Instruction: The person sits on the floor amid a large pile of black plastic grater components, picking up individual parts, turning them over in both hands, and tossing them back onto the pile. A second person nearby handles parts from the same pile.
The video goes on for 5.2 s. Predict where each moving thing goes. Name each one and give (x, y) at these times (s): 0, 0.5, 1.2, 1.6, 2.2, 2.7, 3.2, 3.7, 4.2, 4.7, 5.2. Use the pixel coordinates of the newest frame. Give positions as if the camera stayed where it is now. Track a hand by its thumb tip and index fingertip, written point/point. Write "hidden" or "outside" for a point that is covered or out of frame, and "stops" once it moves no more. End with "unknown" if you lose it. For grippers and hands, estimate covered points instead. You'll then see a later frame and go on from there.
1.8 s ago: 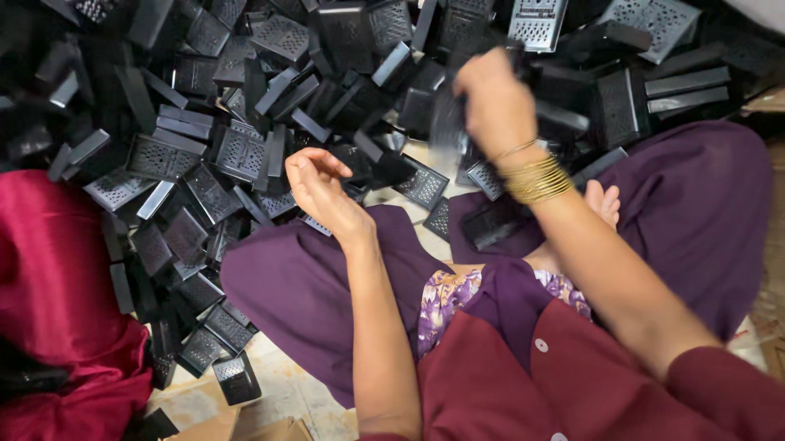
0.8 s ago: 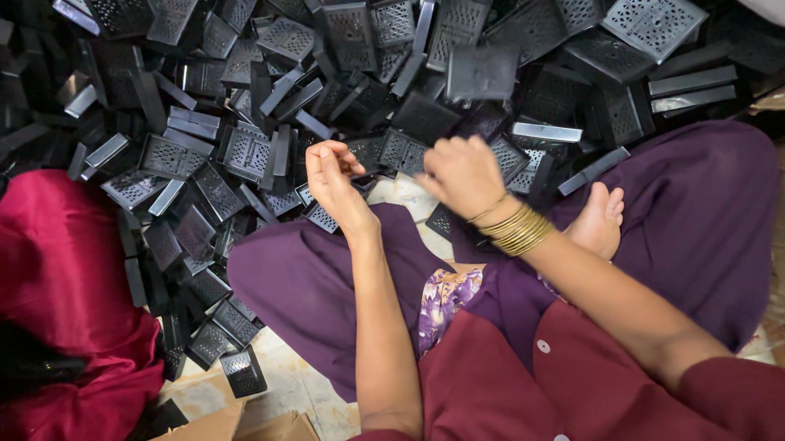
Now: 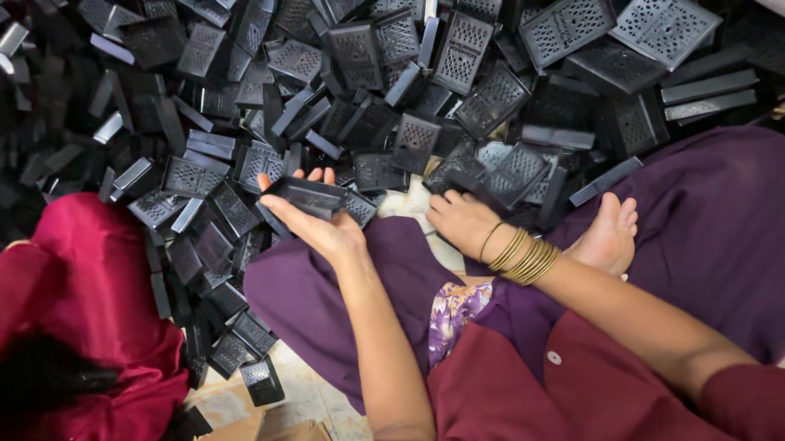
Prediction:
black plastic grater part: (307, 196) (362, 188) (412, 176) (413, 177) (410, 169) (414, 164) (413, 169) (423, 162) (396, 201) (444, 162) (443, 176)
left hand: (271, 195)/(266, 172) (318, 168)/(349, 147) (411, 157)/(412, 141) (374, 156)/(394, 127) (371, 159)/(380, 119) (374, 157)/(383, 119) (373, 158)/(383, 121) (387, 146)/(373, 128) (324, 181)/(375, 195) (438, 161)/(420, 160) (455, 173)/(423, 183)
right hand: (439, 224)/(433, 219) (463, 157)/(474, 146) (419, 185)/(424, 165) (429, 180)/(438, 127) (419, 203)/(410, 132) (418, 199)/(413, 130) (417, 203)/(407, 136) (424, 193)/(420, 131) (417, 220)/(418, 195) (466, 172)/(462, 145) (455, 188)/(455, 161)

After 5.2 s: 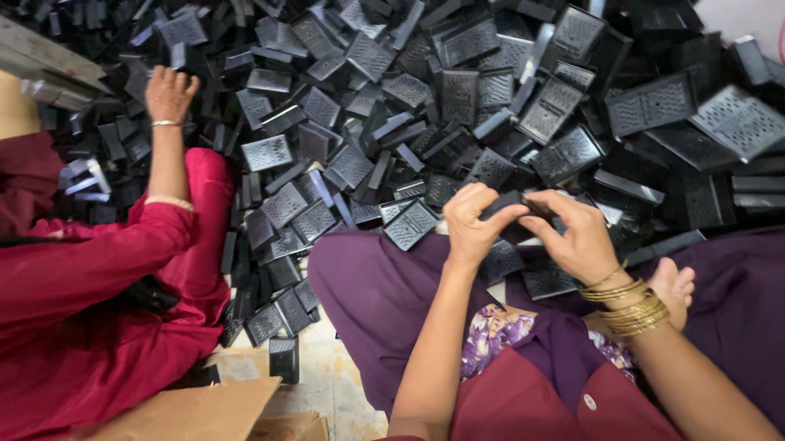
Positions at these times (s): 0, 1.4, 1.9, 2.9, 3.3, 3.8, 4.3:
black plastic grater part: (513, 208) (501, 221) (517, 205) (566, 205) (561, 99) hidden hidden
left hand: (526, 207)/(493, 211) (459, 194)/(471, 210) (490, 163)/(491, 184) (549, 187)/(516, 153) (452, 150)/(443, 128) (367, 177)/(350, 154) (462, 171)/(446, 142)
right hand: (522, 222)/(527, 199) (509, 240)/(515, 220) (520, 234)/(528, 210) (544, 238)/(539, 203) (620, 173)/(613, 147) (566, 196)/(557, 185) (534, 213)/(528, 196)

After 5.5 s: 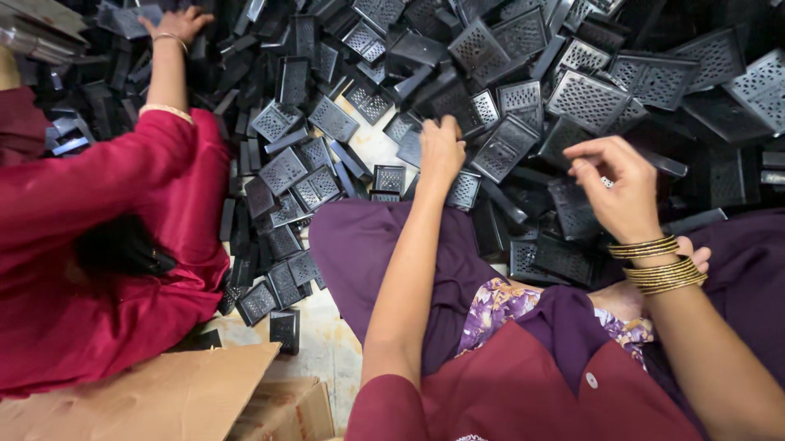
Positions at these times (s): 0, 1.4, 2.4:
black plastic grater part: hidden (546, 151) (589, 126)
left hand: (464, 143)/(453, 125) (438, 80)/(430, 63) (350, 111)/(373, 86)
right hand: (578, 162)/(571, 155) (550, 152)/(560, 134) (568, 156)/(593, 116)

